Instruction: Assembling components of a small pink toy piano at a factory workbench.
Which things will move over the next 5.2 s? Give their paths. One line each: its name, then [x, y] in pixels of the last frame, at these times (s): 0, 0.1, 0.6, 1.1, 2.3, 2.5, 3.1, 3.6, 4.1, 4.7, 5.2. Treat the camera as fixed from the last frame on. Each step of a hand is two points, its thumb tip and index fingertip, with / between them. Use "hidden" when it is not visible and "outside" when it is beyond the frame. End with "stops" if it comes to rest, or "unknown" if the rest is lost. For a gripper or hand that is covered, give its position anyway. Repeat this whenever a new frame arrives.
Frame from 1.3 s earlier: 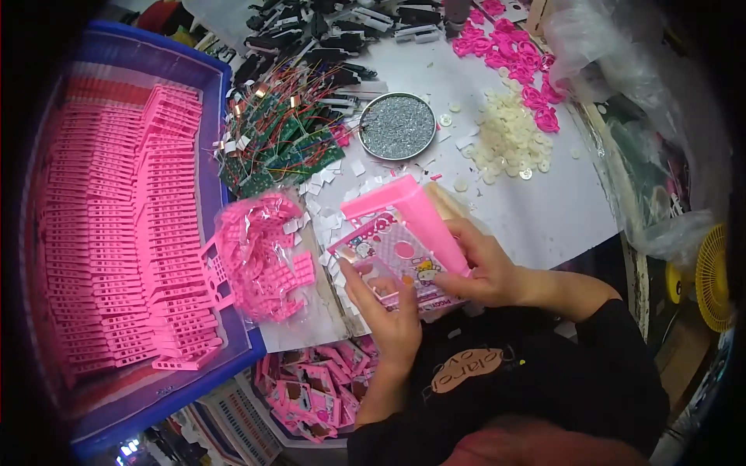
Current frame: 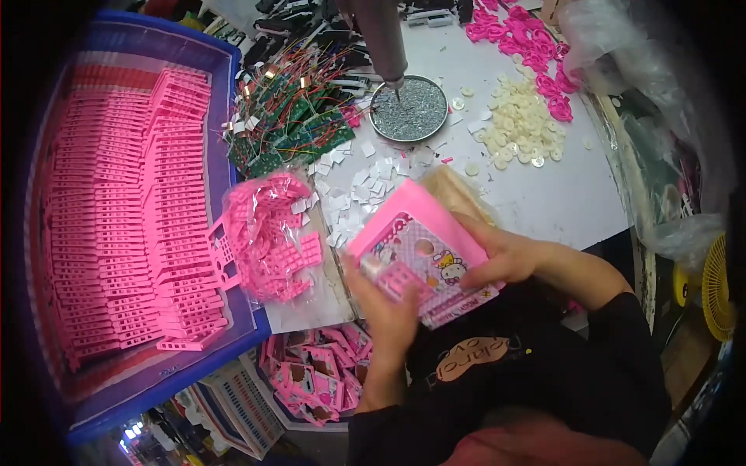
pink toy panel with cartoon print: [422, 256] [414, 258] [388, 241] [393, 209] [437, 232] stops
dark electric screwdriver: [381, 35] [381, 35] [381, 35] [381, 35] [381, 35] [381, 35] [381, 35] [381, 35] [381, 35] [381, 35] [462, 61]
left hand: [395, 268]/[356, 244] [361, 260]/[352, 242] [316, 257]/[324, 242] [333, 255]/[346, 228] [439, 273]/[441, 249] [444, 277]/[444, 250] [449, 283]/[448, 254] [465, 277]/[462, 267] [452, 270]/[448, 248] [407, 119]/[401, 115] [434, 165]/[424, 167]
right hand: [456, 288]/[431, 226] [455, 289]/[430, 234] [443, 264]/[428, 237] [454, 246]/[443, 224] [478, 249]/[456, 202] [474, 247]/[451, 204] [491, 133]/[484, 124] [478, 255]/[476, 245] [464, 226]/[461, 213] [463, 226]/[461, 210] [471, 69]/[416, 34]

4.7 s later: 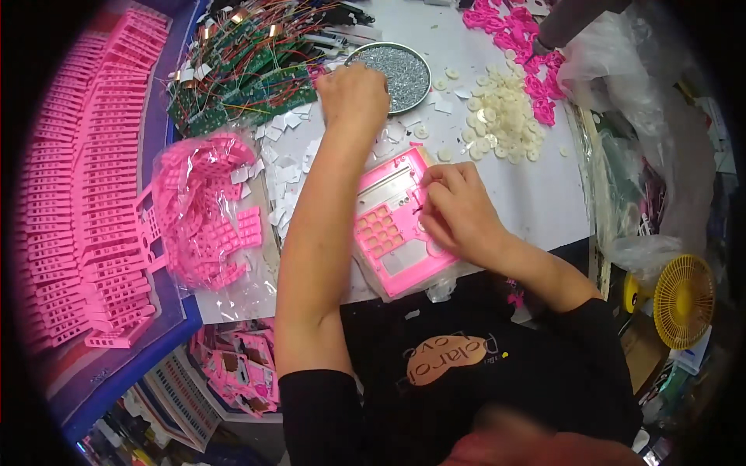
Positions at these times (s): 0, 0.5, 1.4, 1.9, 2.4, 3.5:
dark electric screwdriver: [571, 20] [496, 36] [583, 198] [563, 193] [499, 164] hidden
left hand: [381, 90]/[374, 85] [410, 143]/[398, 144] [440, 254]/[427, 227] [423, 268]/[425, 231] [417, 256]/[412, 233] [390, 275]/[381, 251]
right hand: [429, 215]/[431, 197] [513, 47]/outside [481, 235]/[480, 186] [459, 232]/[463, 191] [425, 217]/[420, 188] [375, 228]/[368, 212]

